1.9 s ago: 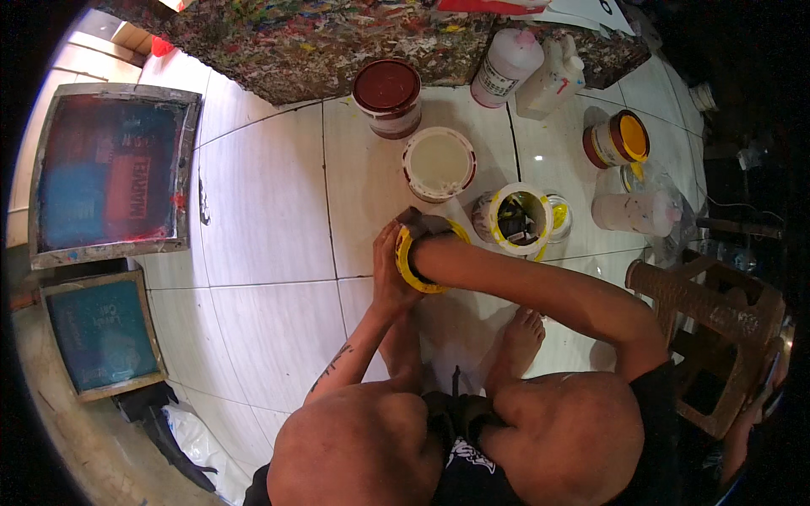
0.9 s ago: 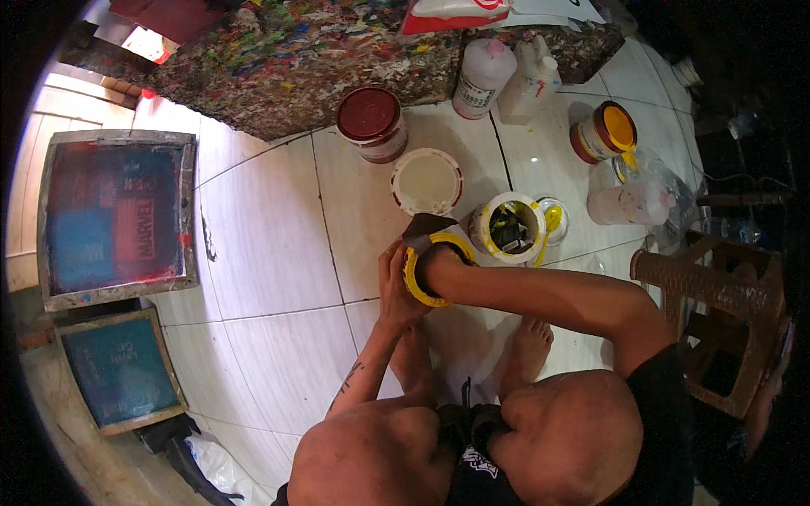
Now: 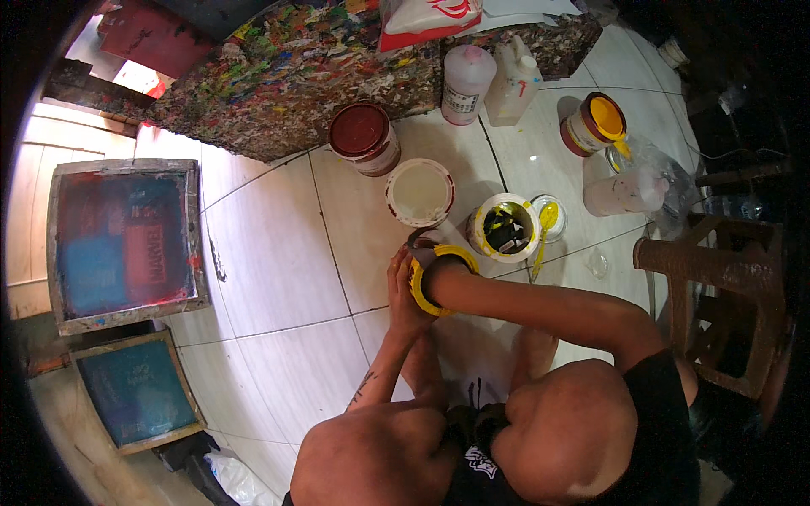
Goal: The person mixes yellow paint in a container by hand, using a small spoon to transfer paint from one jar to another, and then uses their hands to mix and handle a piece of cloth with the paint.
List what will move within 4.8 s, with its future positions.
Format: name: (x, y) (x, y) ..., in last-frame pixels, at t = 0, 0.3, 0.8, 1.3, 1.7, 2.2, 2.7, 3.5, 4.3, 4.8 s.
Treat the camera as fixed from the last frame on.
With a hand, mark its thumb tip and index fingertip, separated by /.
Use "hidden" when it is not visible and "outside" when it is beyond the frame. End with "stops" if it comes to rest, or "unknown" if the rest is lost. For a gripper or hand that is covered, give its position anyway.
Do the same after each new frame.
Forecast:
yellow-rimmed paint tub: (439, 276) (438, 276) (444, 278) (434, 276) (446, 275) (446, 274) (439, 271) (427, 278) (429, 273) (423, 269)
brown rag soaked with yellow paint: hidden hidden hidden hidden hidden hidden hidden (451, 268) (506, 265) (486, 266)
small brown cloth scrap: (420, 248) (417, 249) (425, 249) (413, 247) (425, 243) (424, 244) (416, 245) (403, 251) (398, 248) hidden
left hand: (448, 297)/(410, 255) (447, 296)/(408, 255) (451, 294)/(415, 253) (447, 297)/(405, 251) (451, 288)/(418, 248) (451, 290)/(418, 248) (450, 295)/(406, 254) (451, 300)/(401, 257) (400, 263)/(399, 248) (451, 291)/(454, 276)
right hand: (434, 297)/(417, 282) (429, 295)/(414, 275) (421, 303)/(408, 280) (413, 295)/(412, 290) (413, 289)/(406, 276) (438, 297)/(421, 278) (422, 285)/(413, 265) (465, 291)/(465, 280) (527, 271)/(507, 249) (493, 286)/(484, 236)

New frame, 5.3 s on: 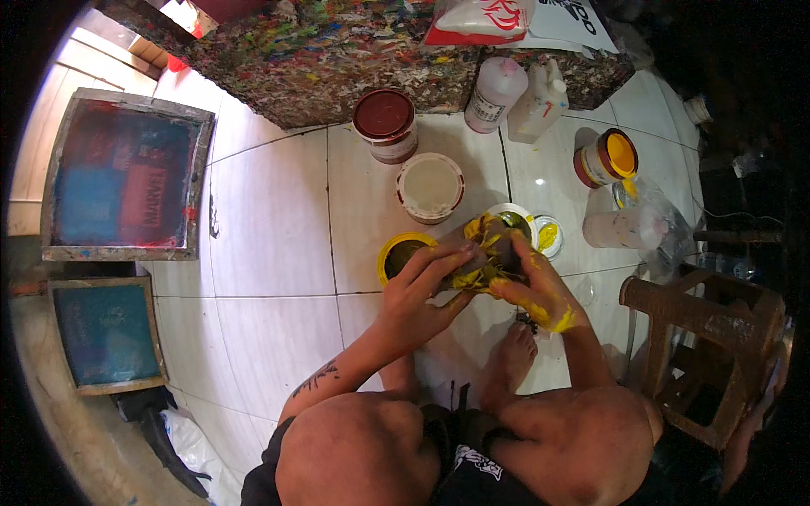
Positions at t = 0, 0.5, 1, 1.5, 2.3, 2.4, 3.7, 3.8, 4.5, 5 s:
yellow-rimmed paint tub: (406, 259) (406, 259) (406, 259) (394, 266) (390, 278) (389, 278) (413, 268) stops
brown rag soaked with yellow paint: (487, 253) (513, 221) (511, 227) stops
small brown cloth scrap: hidden hidden hidden (441, 280) (441, 280) (441, 280) (441, 280) (441, 280) (444, 286) (415, 268)
left hand: (472, 295)/(470, 250) (443, 277)/(426, 221) (379, 306)/(363, 255) (390, 302)/(374, 266) (390, 305)/(371, 271) (389, 305)/(369, 271) (417, 319)/(374, 244) (414, 316)/(370, 240) (423, 298)/(389, 244) (427, 295)/(397, 241)
right hand: (492, 282)/(494, 238) (519, 250)/(515, 226) (529, 256)/(540, 259) (648, 199)/(645, 186) (664, 238)/(670, 233) (665, 245)/(669, 236) (673, 257)/(682, 245) (665, 262)/(674, 247) (451, 285)/(455, 280) (413, 264)/(411, 255)

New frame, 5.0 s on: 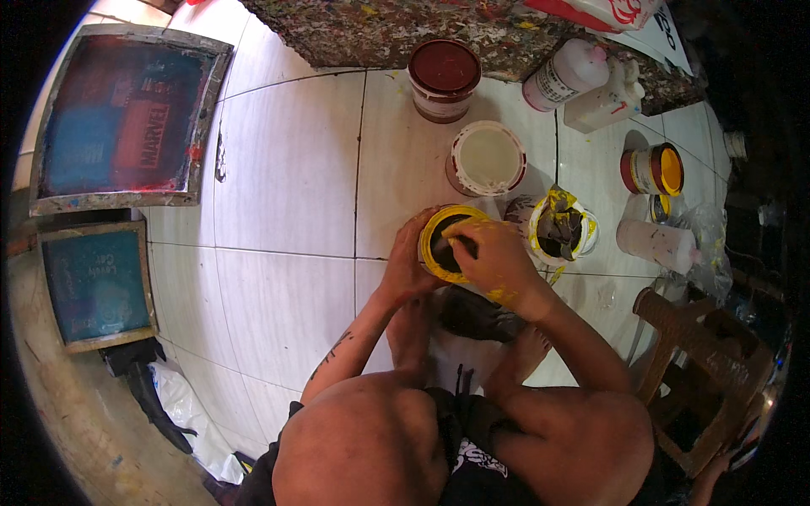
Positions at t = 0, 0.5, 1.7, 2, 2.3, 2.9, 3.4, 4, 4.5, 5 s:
small brown cloth scrap: (458, 247) hidden (576, 221) (558, 231) hidden hidden hidden hidden hidden hidden
long dark brown cloth: (478, 316) (478, 316) (478, 316) (478, 316) (478, 316) (478, 316) (478, 316) (478, 316) (478, 316) (460, 311)
right hand: (456, 242)/(453, 230) (459, 255)/(457, 245) (601, 216)/(605, 208) (563, 246)/(560, 236) (547, 245)/(552, 244) (576, 216)/(574, 203) (564, 216)/(560, 201) (544, 250)/(547, 246) (572, 257)/(570, 231) (471, 333)/(469, 302)

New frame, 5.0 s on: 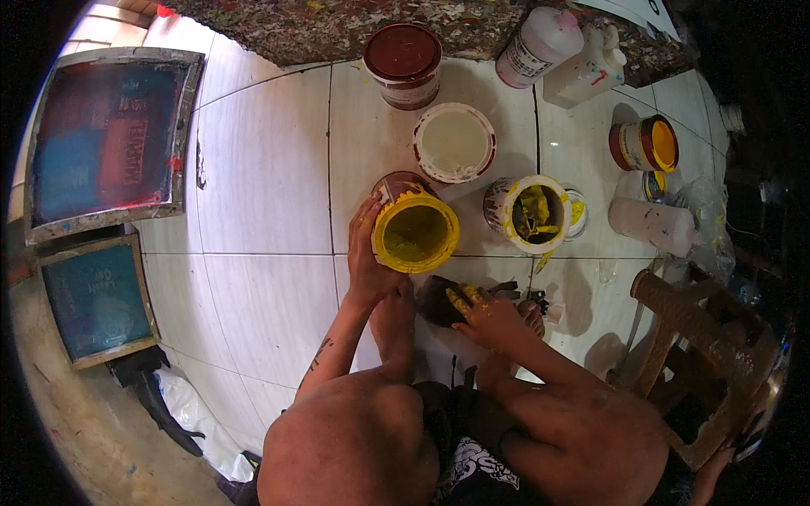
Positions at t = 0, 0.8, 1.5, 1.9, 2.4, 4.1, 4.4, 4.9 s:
long dark brown cloth: (445, 301) (460, 306) (465, 269) (531, 318) stops
small dark wiping cloth: hidden hidden (538, 294) (605, 368) (629, 331) (636, 284) (635, 285) (667, 318)
translucent plastic solvent bottle: (652, 224) (652, 224) (652, 224) (652, 224) (658, 223) (647, 226) (655, 230) (647, 259)
left hand: (418, 249)/(383, 205) (438, 310)/(444, 294) (533, 317)/(542, 295) (532, 304)/(556, 295) (646, 239)/(648, 178) (632, 235)/(659, 232) (640, 240)/(668, 241) (620, 269)/(653, 236)
right hand: (456, 323)/(454, 292) (520, 275)/(484, 271) (536, 312)/(533, 306) (610, 374)/(607, 384) (631, 328)/(627, 332) (632, 300)/(641, 282) (632, 300)/(640, 283) (667, 334)/(675, 313)

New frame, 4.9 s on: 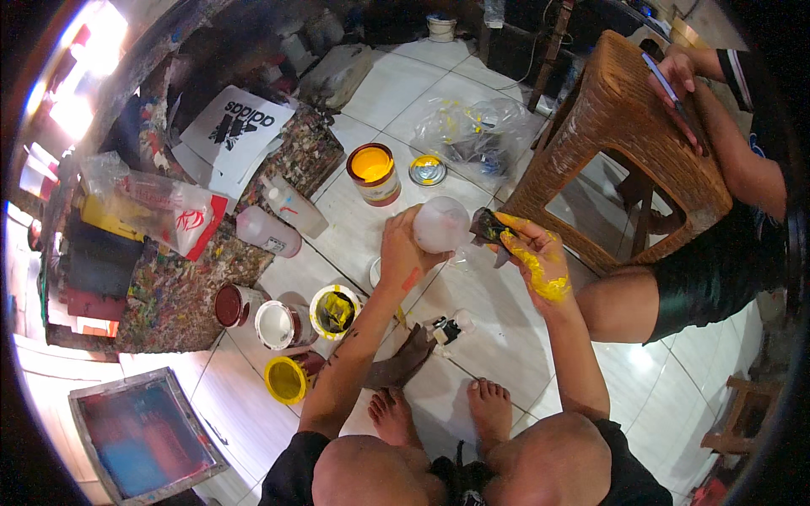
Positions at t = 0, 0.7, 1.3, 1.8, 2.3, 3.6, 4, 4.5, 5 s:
small dark wiping cloth: (490, 230) (421, 301) (377, 330) (364, 330) (367, 320) (403, 323) (389, 310) (400, 332) (384, 324)
translucent plastic solvent bottle: (439, 226) (407, 241) stops
left hand: (446, 254)/(427, 209) (407, 296)/(417, 288) (374, 332)/(368, 331) (363, 329)/(358, 325) (368, 323)/(358, 313) (400, 330)/(399, 312) (387, 320)/(383, 303) (384, 339)/(383, 322) (378, 337)/(379, 320)
right hand: (504, 237)/(496, 216) (435, 300)/(427, 288) (385, 328)/(373, 317) (376, 323)/(363, 309) (369, 303)/(365, 288) (396, 316)/(379, 288) (405, 335)/(398, 319) (409, 355)/(387, 334) (405, 354)/(384, 334)

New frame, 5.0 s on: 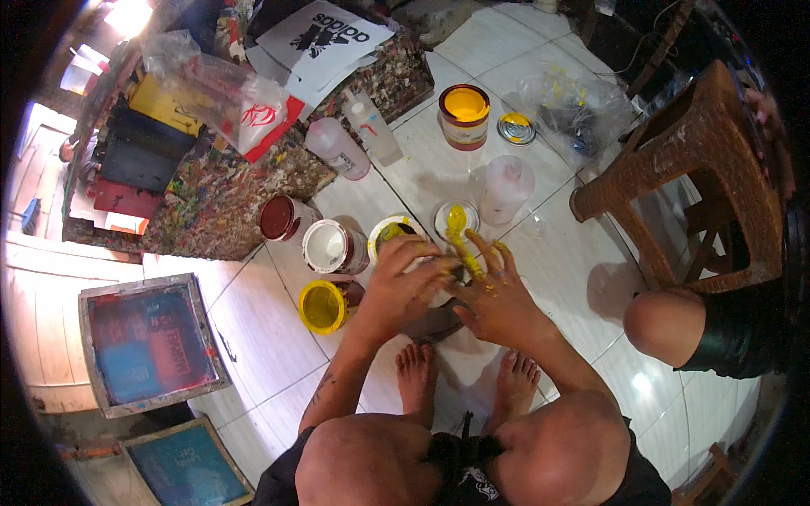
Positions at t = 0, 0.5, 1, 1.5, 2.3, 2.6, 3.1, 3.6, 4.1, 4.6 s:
small dark wiping cloth: (454, 269) (450, 268) (449, 269) (485, 283) (441, 254) (403, 253) (445, 286) (466, 283) (476, 284) (492, 308)
left hand: (443, 283)/(451, 264) (445, 288)/(450, 271) (444, 283)/(446, 266) (475, 311)/(481, 293) (438, 265)/(438, 251) (423, 259)/(428, 244) (435, 280)/(443, 272) (449, 293)/(461, 276) (471, 298)/(483, 258) (477, 318)/(500, 287)
right hand: (460, 307)/(445, 280) (462, 321)/(445, 295) (460, 318)/(440, 289) (453, 321)/(446, 299) (449, 328)/(428, 303) (448, 339)/(426, 311) (455, 386)/(428, 356) (581, 247)/(491, 205) (579, 225)/(505, 184) (572, 226)/(508, 185)

